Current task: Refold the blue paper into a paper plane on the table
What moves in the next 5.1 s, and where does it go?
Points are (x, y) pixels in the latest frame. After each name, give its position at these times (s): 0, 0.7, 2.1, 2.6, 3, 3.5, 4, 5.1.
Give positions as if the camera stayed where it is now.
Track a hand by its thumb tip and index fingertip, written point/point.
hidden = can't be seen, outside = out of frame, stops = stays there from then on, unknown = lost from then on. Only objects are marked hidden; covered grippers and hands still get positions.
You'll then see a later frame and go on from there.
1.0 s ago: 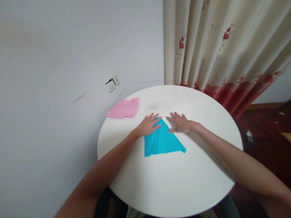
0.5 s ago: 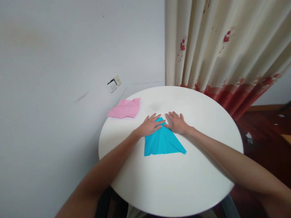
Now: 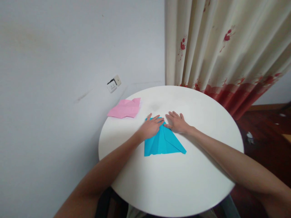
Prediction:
left hand: (159, 127)/(165, 123) (161, 124)/(163, 118) (162, 123)/(163, 118) (161, 123)/(162, 118) (160, 124)/(162, 118) (160, 124)/(162, 118) (157, 123)/(158, 117) (156, 120)/(156, 116)

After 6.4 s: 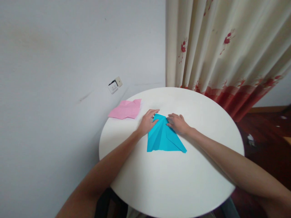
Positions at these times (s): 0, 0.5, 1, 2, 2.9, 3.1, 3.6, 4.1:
left hand: (158, 119)/(160, 111) (159, 127)/(165, 126) (157, 128)/(166, 129) (162, 129)/(167, 125) (162, 130)/(168, 124) (162, 130)/(168, 125) (162, 130)/(167, 124) (162, 130)/(166, 122)

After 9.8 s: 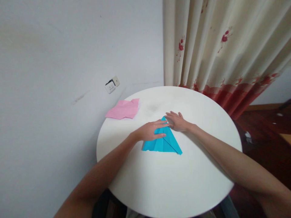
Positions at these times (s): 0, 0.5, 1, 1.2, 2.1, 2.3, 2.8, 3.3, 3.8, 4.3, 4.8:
left hand: (165, 136)/(170, 125) (163, 129)/(167, 121) (162, 130)/(165, 121) (162, 131)/(165, 122) (163, 133)/(166, 120) (160, 144)/(165, 121) (164, 131)/(166, 120) (163, 127)/(166, 119) (163, 131)/(166, 121) (158, 143)/(165, 124) (153, 152)/(164, 126)

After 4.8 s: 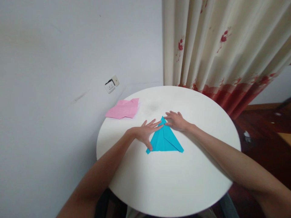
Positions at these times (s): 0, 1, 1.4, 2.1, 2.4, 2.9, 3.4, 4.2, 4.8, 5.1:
left hand: (153, 152)/(164, 125) (164, 129)/(165, 119) (163, 129)/(165, 121) (163, 132)/(165, 121) (161, 133)/(164, 122) (161, 133)/(165, 122) (162, 130)/(164, 120) (154, 149)/(165, 125) (162, 132)/(164, 120) (162, 137)/(165, 121)

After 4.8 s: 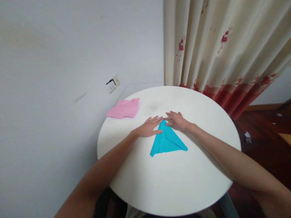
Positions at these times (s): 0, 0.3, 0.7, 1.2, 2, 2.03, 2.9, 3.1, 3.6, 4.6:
left hand: (163, 132)/(165, 119) (162, 136)/(165, 120) (158, 146)/(165, 123) (154, 155)/(164, 125) (159, 151)/(164, 126) (160, 149)/(164, 125) (163, 138)/(163, 120) (157, 150)/(162, 123) (154, 156)/(163, 127) (165, 141)/(168, 123)
right hand: (166, 125)/(162, 119) (166, 125)/(163, 119) (166, 125)/(164, 119) (166, 125)/(163, 119) (166, 125)/(164, 119) (166, 125)/(164, 119) (166, 125)/(163, 119) (166, 125)/(163, 119) (166, 125)/(163, 119) (170, 114)/(167, 114)

